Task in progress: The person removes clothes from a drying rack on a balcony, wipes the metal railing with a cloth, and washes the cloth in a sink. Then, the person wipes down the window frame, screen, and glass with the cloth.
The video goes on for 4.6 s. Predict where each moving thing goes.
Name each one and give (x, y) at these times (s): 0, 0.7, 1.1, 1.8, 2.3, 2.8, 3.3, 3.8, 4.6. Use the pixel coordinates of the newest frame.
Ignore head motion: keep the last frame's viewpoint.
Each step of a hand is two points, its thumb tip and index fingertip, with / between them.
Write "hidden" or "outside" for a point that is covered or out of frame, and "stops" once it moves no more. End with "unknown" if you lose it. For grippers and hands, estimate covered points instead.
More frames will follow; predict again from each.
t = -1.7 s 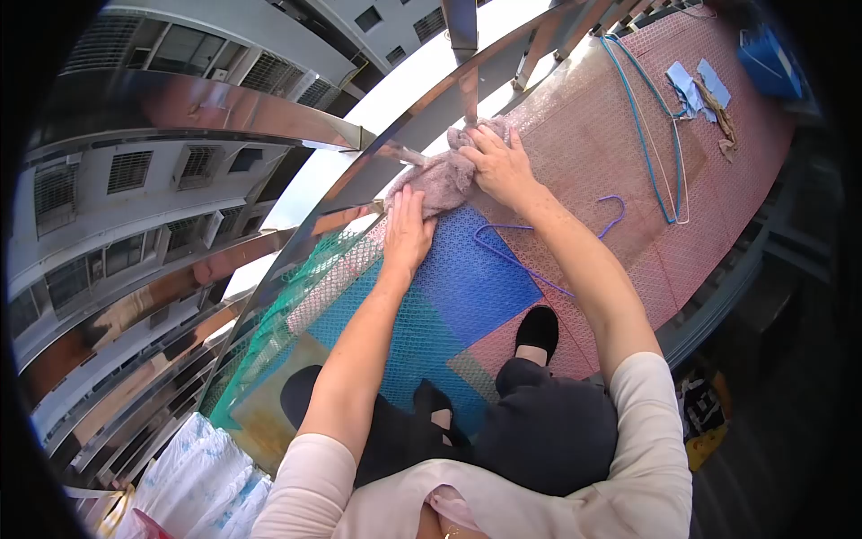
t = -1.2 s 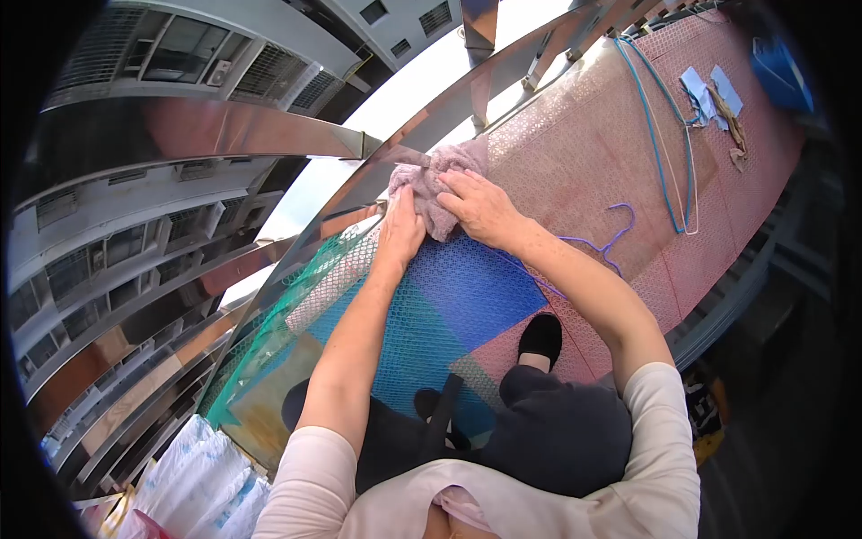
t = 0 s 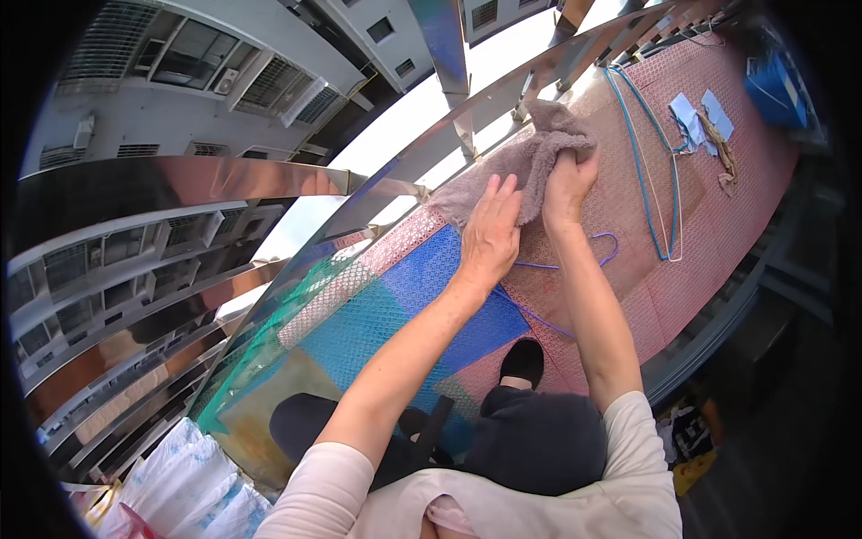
mauve cleaning cloth: (519, 164) (503, 172) (520, 95) (595, 53) (578, 77) (658, 2) outside hidden hidden
left hand: (508, 224)/(519, 194) (477, 214)/(475, 200) (453, 128)/(433, 111) (563, 70)/(547, 63) (566, 94)/(539, 59) (588, 30)/outside outside unknown
right hand: (564, 140)/(566, 126) (528, 145)/(521, 135) (512, 64)/(551, 41) (598, 34)/(609, 29) (586, 70)/(595, 62) outside outside unknown

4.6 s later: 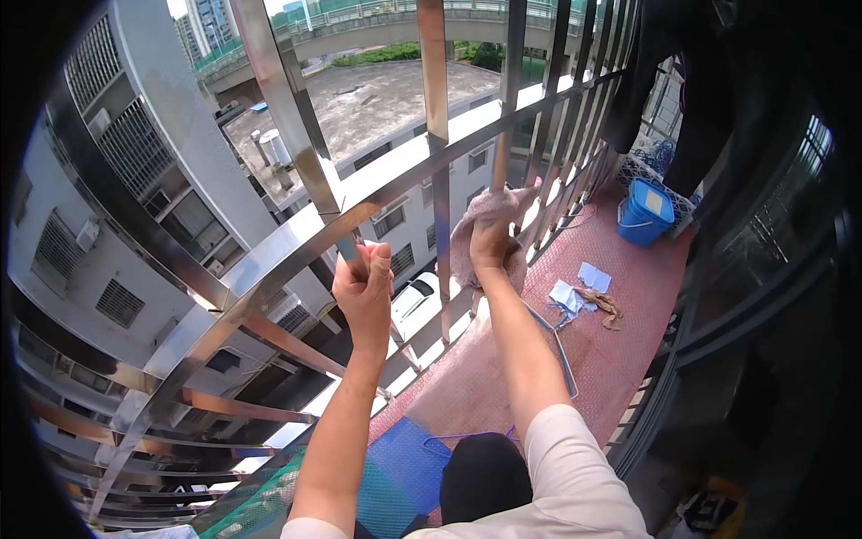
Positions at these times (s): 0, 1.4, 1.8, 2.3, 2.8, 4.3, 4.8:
mauve cleaning cloth: (488, 226) (436, 34) (416, 109) (450, 378) outside outside outside
left hand: (385, 245)/(381, 255) (384, 248)/(382, 254) (387, 247)/(383, 249) (380, 251)/(382, 251) (380, 220)/(379, 226) (364, 204)/(357, 188) (373, 214)/(351, 193)
right hand: (479, 211)/(503, 194) outside (428, 85)/(461, 57) (470, 338)/(478, 327) outside outside outside

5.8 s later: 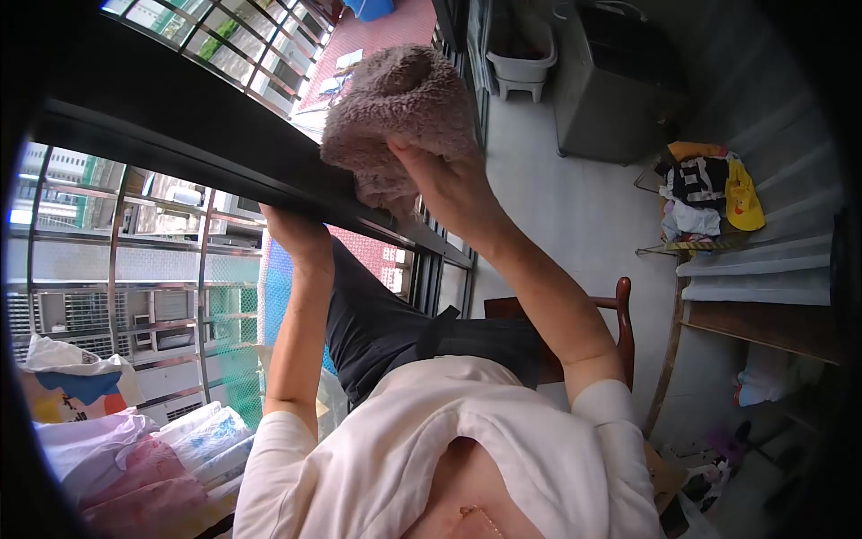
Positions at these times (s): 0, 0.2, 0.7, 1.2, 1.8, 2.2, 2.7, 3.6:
mauve cleaning cloth: (397, 121) (326, 143) (336, 152) (111, 37) (94, 54) (152, 74) (246, 96) (201, 70)
left hand: (263, 185)/(279, 161) (266, 192)/(279, 166) (267, 199)/(301, 187) (280, 210)/(298, 184) (235, 183)/(249, 169) (238, 187)/(257, 171) (236, 189)/(260, 174) (309, 236)/(241, 230)
right hand: (386, 140)/(374, 117) (272, 200)/(284, 140) (289, 201)/(287, 140) unknown

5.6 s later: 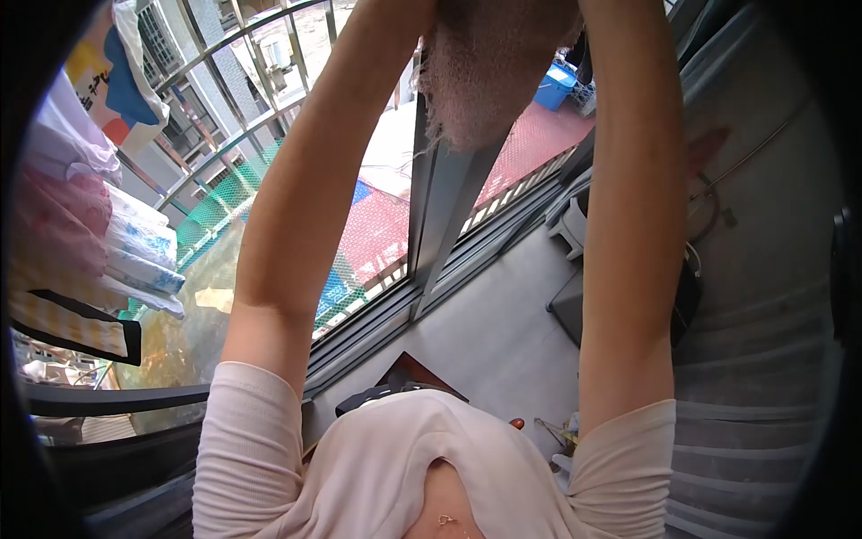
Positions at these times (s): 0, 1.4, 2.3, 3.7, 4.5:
mauve cleaning cloth: (488, 65) (432, 215) (429, 249) (283, 386) (296, 363)
left hand: outside (439, 220)/(431, 203) (436, 255)/(419, 229) (285, 395)/(276, 391) (301, 386)/(291, 378)

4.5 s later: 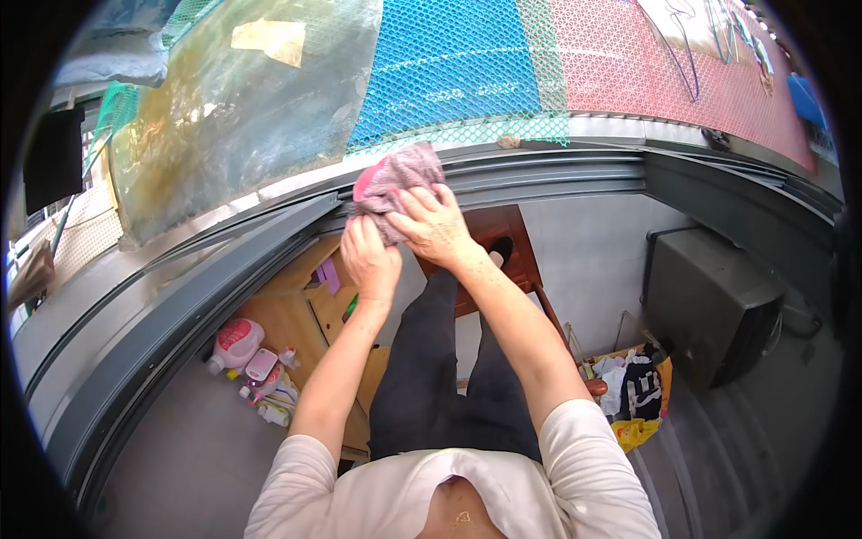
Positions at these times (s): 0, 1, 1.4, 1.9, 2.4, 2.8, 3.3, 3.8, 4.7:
mauve cleaning cloth: (396, 189) (520, 172) (588, 182) (526, 170) (537, 176) (551, 201) (587, 227) (699, 230) (786, 227)
left hand: (388, 233)/(374, 214) (494, 213)/(497, 194) (557, 209)/(594, 187) (497, 200)/(528, 175) (504, 196)/(533, 181) (523, 206)/(546, 198) (574, 238)/(589, 229) (695, 232)/(702, 217) (781, 228)/(788, 224)
right hand: (406, 232)/(395, 211) (515, 205)/(521, 189) (592, 330)/(611, 317) (546, 394)/(550, 405) (548, 399)/(552, 409) (553, 398)/(553, 411) (628, 337)/(632, 340) (644, 287)/(643, 288) (727, 247)/(725, 246)

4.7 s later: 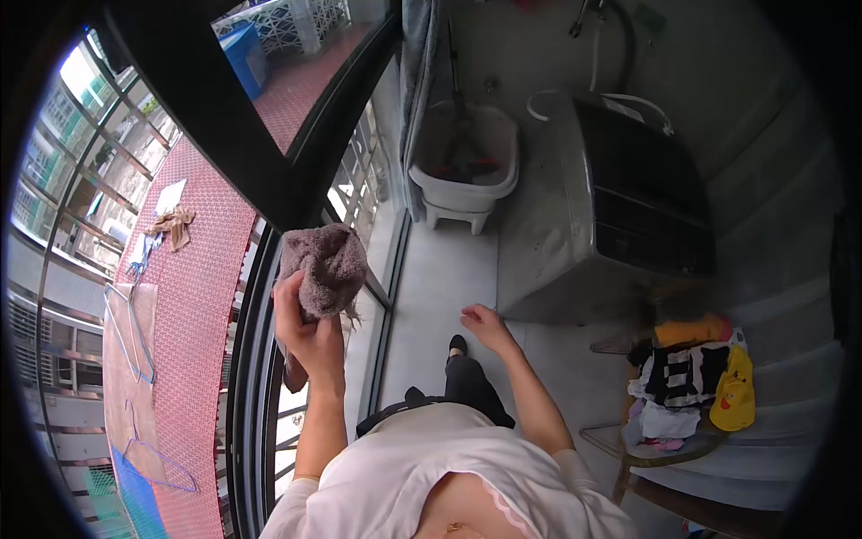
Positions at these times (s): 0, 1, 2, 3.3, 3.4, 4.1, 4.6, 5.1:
mauve cleaning cloth: (323, 269) (472, 109) (483, 115) (493, 121) (491, 122) (490, 132) (488, 121) (486, 125)
left hand: (330, 290)/(309, 269) (474, 111)/(472, 113) (488, 101)/(484, 100) (501, 120)/(500, 123) (501, 123)/(498, 125) (484, 117)/(484, 122) (490, 104)/(488, 106) (486, 104)/(481, 105)
right hand: (463, 319)/(465, 311) (485, 91)/(493, 94) (478, 133)/(481, 127) (493, 113)/(490, 113) (487, 115)/(486, 116) (499, 127)/(496, 131) (492, 132)/(493, 125) (498, 138)/(499, 139)

